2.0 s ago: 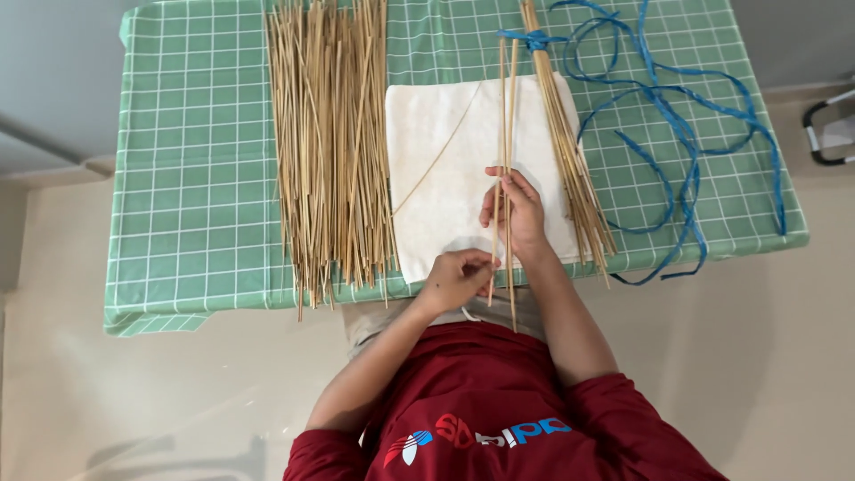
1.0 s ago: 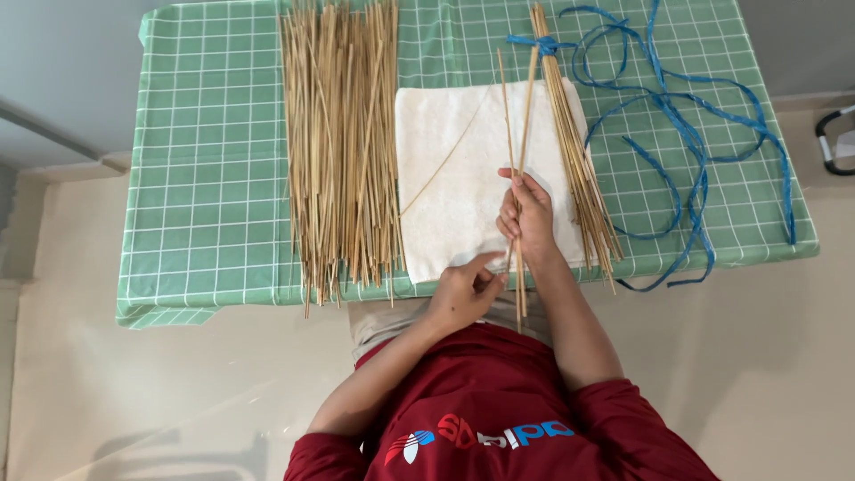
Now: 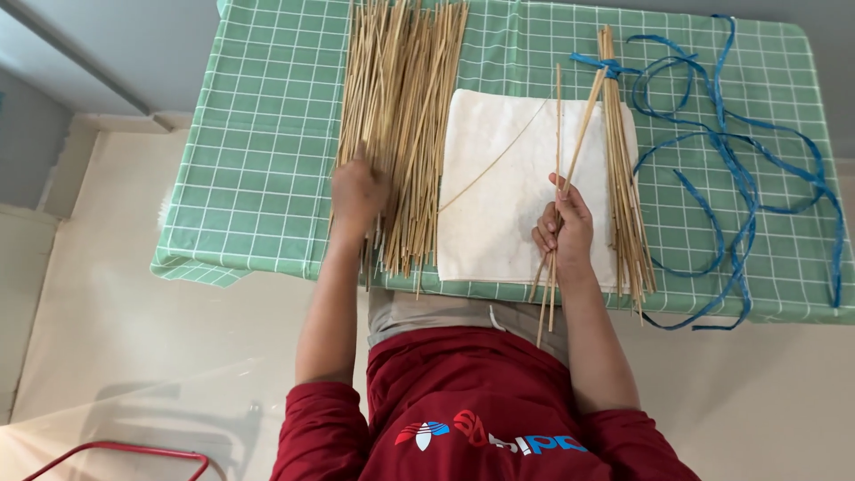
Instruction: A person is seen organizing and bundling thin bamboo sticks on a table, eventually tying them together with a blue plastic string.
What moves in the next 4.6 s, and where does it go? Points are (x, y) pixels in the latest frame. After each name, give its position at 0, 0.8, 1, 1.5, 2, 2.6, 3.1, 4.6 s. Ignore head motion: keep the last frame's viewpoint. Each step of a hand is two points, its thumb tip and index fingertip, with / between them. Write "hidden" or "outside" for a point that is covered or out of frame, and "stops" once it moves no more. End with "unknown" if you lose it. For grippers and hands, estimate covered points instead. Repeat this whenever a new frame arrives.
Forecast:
bunch of thin bamboo sticks: (560, 203) (563, 202) (563, 201) (563, 199) (559, 203) (550, 195) (551, 183) (500, 211)
single thin bamboo stick: hidden (388, 106) (389, 113) (411, 139) (535, 181) (545, 187) hidden hidden
left hand: (383, 177)/(377, 175) (381, 173)/(359, 153) (381, 172)/(357, 150) (421, 183)/(414, 158) (524, 263)/(527, 255) (545, 282)/(541, 280) (547, 271)/(541, 259) (415, 97)/(462, 108)
right hand: (559, 194)/(552, 176) (558, 193)/(551, 175) (560, 193)/(552, 175) (562, 190)/(554, 171) (560, 191)/(552, 174) (550, 175)/(536, 161) (548, 169)/(532, 152) (511, 232)/(492, 218)

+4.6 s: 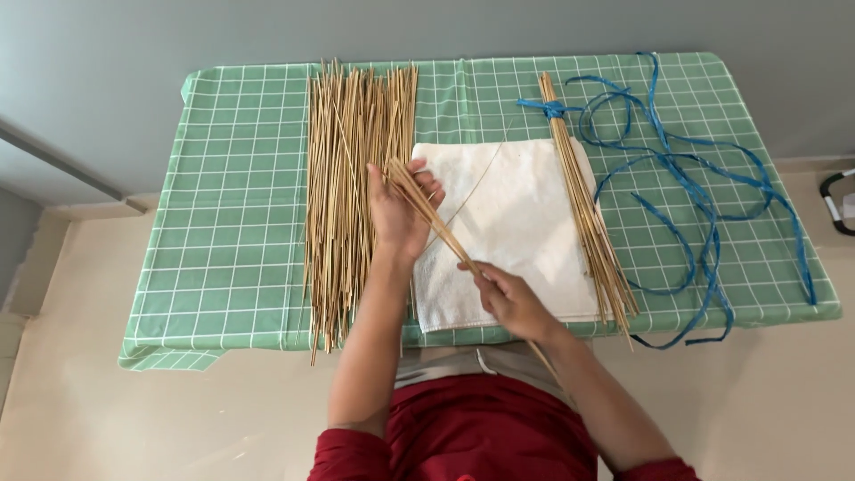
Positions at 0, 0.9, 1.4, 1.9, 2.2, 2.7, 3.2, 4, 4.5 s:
bunch of thin bamboo sticks: (468, 262) (502, 234) (506, 242) (507, 238) (505, 236) (504, 224) (494, 227) (499, 225) (498, 211)
single thin bamboo stick: hidden hidden hidden (358, 213) (406, 203) (497, 226) (494, 229) hidden hidden
left hand: (369, 165)/(416, 169) (370, 257)/(359, 265) (367, 257)/(363, 268) (350, 250)/(360, 256) (405, 258)/(408, 241) (496, 284)/(496, 279) (496, 284)/(499, 277) (493, 278)/(500, 267) (502, 282)/(499, 262)
right hand: (482, 280)/(462, 269) (501, 237)/(486, 228) (505, 237)/(489, 228) (507, 238)/(490, 228) (503, 236)/(486, 225) (504, 215)/(486, 204) (494, 223)/(477, 211) (498, 219)/(484, 209) (497, 217)/(485, 204)

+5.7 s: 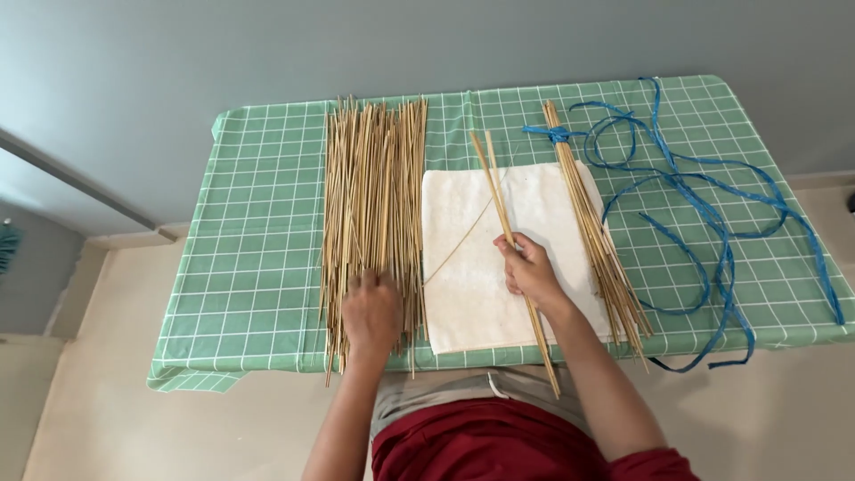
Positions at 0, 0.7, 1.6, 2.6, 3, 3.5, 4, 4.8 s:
bunch of thin bamboo sticks: (516, 257) (519, 257) (522, 219) (500, 281) (517, 305) (511, 295) (503, 271) (474, 271)
single thin bamboo stick: hidden (384, 212) (513, 223) hidden hidden hidden hidden hidden
left hand: (391, 288)/(387, 285) (363, 274)/(368, 272) (506, 307)/(513, 299) (438, 207)/(417, 171) (433, 168)/(471, 201) (437, 163)/(452, 216) (399, 178)/(410, 214) (356, 201)/(379, 237)
right hand: (505, 239)/(498, 241) (513, 239)/(498, 241) (523, 217)/(505, 221) (506, 290)/(492, 302) (522, 319)/(504, 330) (529, 339)/(520, 352) (550, 321)/(567, 340) (554, 322)/(573, 338)

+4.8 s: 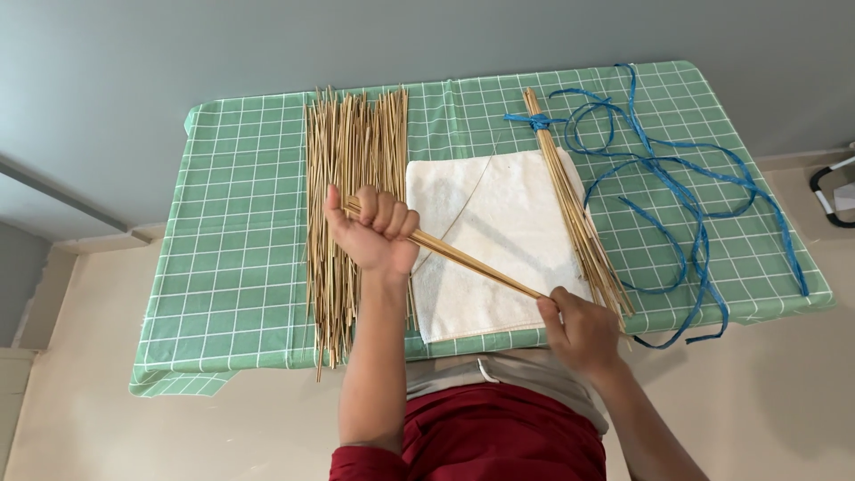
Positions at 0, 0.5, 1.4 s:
bunch of thin bamboo sticks: (457, 257) (477, 261) (436, 234)
left hand: (336, 190)/(360, 226) (355, 202)/(400, 237) (250, 224)/(288, 241)
right hand: (536, 303)/(555, 318) (550, 301)/(563, 314) (607, 263)/(609, 240)

